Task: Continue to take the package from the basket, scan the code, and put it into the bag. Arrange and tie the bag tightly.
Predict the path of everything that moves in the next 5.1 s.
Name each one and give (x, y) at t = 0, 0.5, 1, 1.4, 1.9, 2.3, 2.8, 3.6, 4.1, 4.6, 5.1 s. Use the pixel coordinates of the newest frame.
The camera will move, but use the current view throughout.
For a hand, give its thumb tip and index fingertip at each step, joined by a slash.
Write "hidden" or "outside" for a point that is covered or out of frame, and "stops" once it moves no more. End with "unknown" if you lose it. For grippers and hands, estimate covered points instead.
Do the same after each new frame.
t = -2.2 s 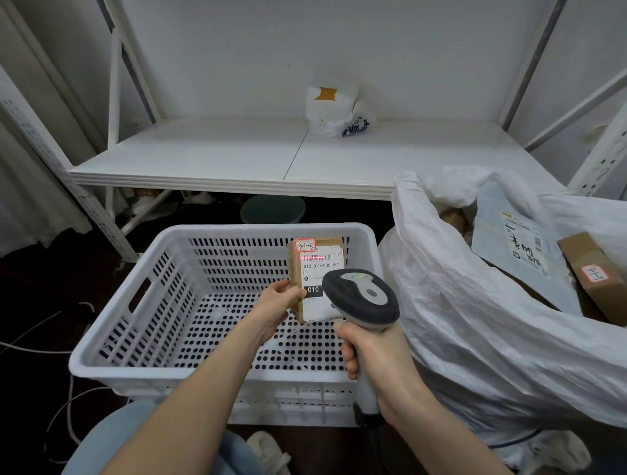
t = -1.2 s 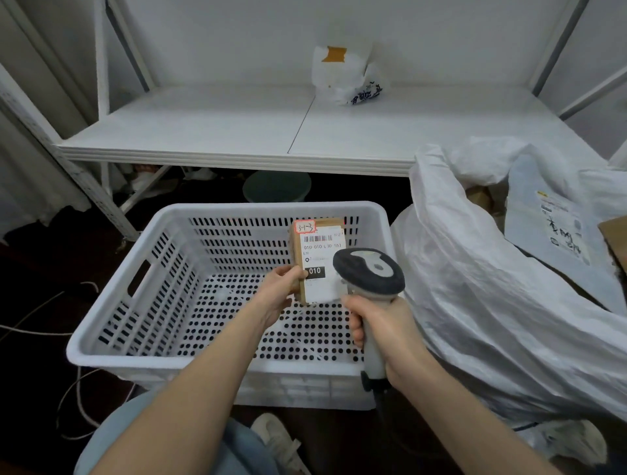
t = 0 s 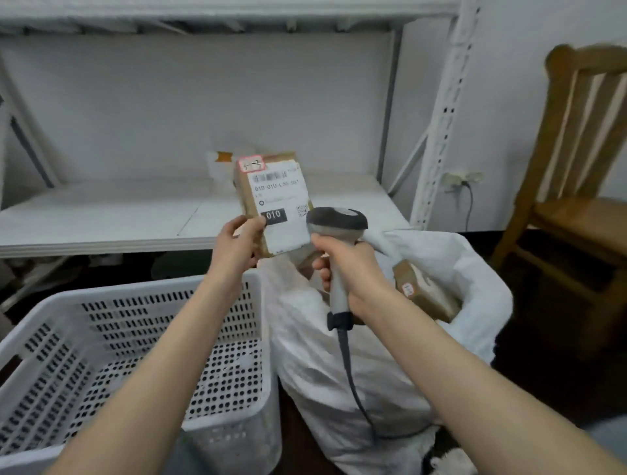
small cardboard box with shipping label: (274, 204) (425, 291) (413, 314) (403, 317) (411, 318) (418, 319) stops
handheld barcode scanner: (337, 229) (523, 255) (508, 312) (519, 252) (489, 238) (497, 179) (429, 208) (441, 190) (502, 213) (475, 226) (468, 200)
large white woven sack: (377, 357) (377, 357) (377, 357) (386, 366) (398, 359) (416, 348) (385, 306) (375, 289) (383, 335) (376, 354) (381, 345)
left hand: (260, 221)/(253, 218) (420, 302)/(408, 265) (394, 328)/(430, 281) (395, 311)/(436, 289) (429, 324)/(435, 321) (427, 269)/(414, 271) (356, 202)/(339, 210) (353, 183)/(325, 176) (319, 203)/(290, 185) (282, 219)/(264, 254) (283, 217)/(279, 237)
right hand: (310, 239)/(314, 248) (492, 258)/(498, 270) (478, 322)/(503, 328) (494, 269)/(503, 262) (468, 259)/(475, 252) (477, 198)/(485, 198) (436, 221)/(437, 219) (446, 209)/(447, 203) (498, 235)/(506, 232) (465, 251)/(472, 247) (455, 225)/(463, 220)

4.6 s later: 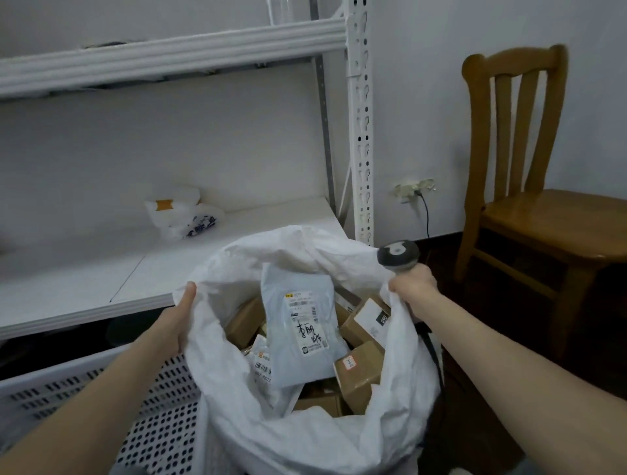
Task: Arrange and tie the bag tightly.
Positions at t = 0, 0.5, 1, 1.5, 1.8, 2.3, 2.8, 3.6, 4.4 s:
handheld barcode scanner: (399, 258) (385, 233) (361, 226) (375, 233) (346, 222) (380, 268) (351, 272) (386, 229) (393, 200)
large white woven sack: (313, 416) (315, 406) (304, 413) (311, 421) (303, 420) (317, 458) (310, 442) (313, 336) (297, 317)
left hand: (194, 282)/(191, 315) (198, 277)/(202, 297) (177, 272)/(185, 273) (202, 274)/(207, 286) (163, 288)/(149, 286) (222, 344)/(217, 367) (190, 329)/(175, 325) (294, 232)/(271, 216) (265, 182)/(264, 172)
right hand: (391, 286)/(401, 279) (376, 262)/(385, 254) (357, 256)/(364, 246) (369, 261)/(379, 251) (347, 254)/(350, 240) (382, 307)/(388, 282) (357, 323)/(351, 299) (383, 248)/(388, 242) (384, 231)/(391, 220)

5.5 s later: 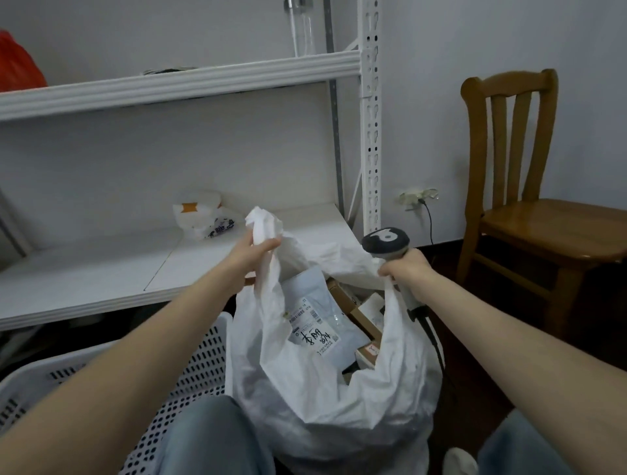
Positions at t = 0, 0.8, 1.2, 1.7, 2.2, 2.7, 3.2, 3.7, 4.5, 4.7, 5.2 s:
handheld barcode scanner: (386, 246) (396, 259) (346, 257) (354, 243) (367, 235) (349, 258) (350, 269) (342, 283) (360, 263) (417, 244) (383, 269)
large white woven sack: (333, 387) (341, 400) (337, 403) (332, 409) (334, 384) (327, 359) (331, 381) (330, 370) (331, 387) (335, 376) (336, 353)
left hand: (281, 239)/(270, 235) (295, 263)/(298, 253) (312, 298)/(328, 280) (338, 376)/(325, 356) (299, 245)/(297, 251) (266, 226)/(268, 250) (324, 308)/(335, 295) (315, 254)/(308, 263) (351, 312)/(332, 276) (315, 292)/(310, 273) (312, 309)/(314, 287)
right hand: (379, 274)/(388, 264) (370, 275)/(372, 276) (321, 282)/(336, 271) (341, 277)/(348, 263) (346, 261)/(353, 251) (344, 292)/(342, 277) (326, 282)/(334, 279) (328, 310)/(332, 294) (342, 279)/(342, 277) (395, 256)/(399, 257) (373, 280)/(383, 284)

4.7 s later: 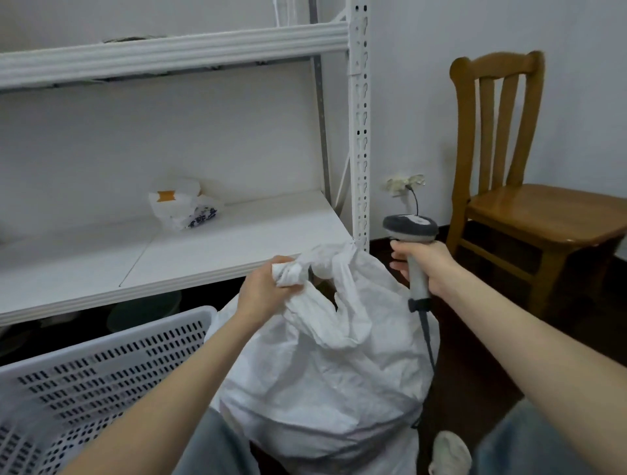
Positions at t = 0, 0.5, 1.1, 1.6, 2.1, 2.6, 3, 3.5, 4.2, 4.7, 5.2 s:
handheld barcode scanner: (411, 232) (374, 258) (334, 259) (340, 268) (351, 238) (330, 261) (341, 254) (340, 260) (356, 235) (358, 244) (357, 255)
large white woven sack: (328, 372) (328, 346) (328, 372) (321, 364) (317, 353) (315, 385) (320, 392) (324, 389) (326, 381) (321, 365) (326, 359)
left hand: (305, 286)/(299, 265) (302, 304)/(304, 281) (308, 271)/(326, 270) (288, 232)/(288, 245) (301, 245)/(312, 240) (286, 282)/(296, 279) (284, 276)/(282, 270) (311, 312)/(329, 283) (291, 270)/(281, 249) (329, 271)/(308, 240) (330, 286)/(322, 286)
right hand: (389, 246)/(392, 246) (364, 270)/(374, 273) (307, 286)/(325, 264) (321, 292)/(333, 273) (329, 258)/(338, 246) (308, 289)/(322, 268) (314, 278)/(333, 262) (316, 282)/(331, 266) (338, 259)/(349, 244) (341, 264)/(344, 258) (347, 277)/(348, 271)

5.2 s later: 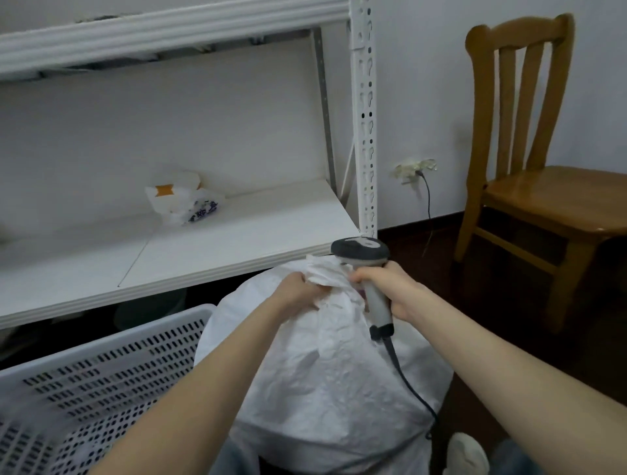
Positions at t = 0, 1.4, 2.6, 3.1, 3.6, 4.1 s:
handheld barcode scanner: (362, 256) (373, 262) (382, 261) (382, 254) (373, 202) (316, 195)
large white woven sack: (328, 372) (311, 370) (311, 374) (317, 371) (330, 358) (330, 358)
left hand: (332, 289)/(324, 288) (291, 283)/(283, 266) (305, 322)/(295, 302) (309, 313)/(303, 288) (307, 266)/(300, 246) (285, 230)/(282, 224)
right hand: (351, 280)/(352, 273) (359, 272)/(360, 276) (369, 273)/(371, 279) (378, 278)/(376, 278) (368, 218)/(378, 214) (316, 202)/(323, 202)

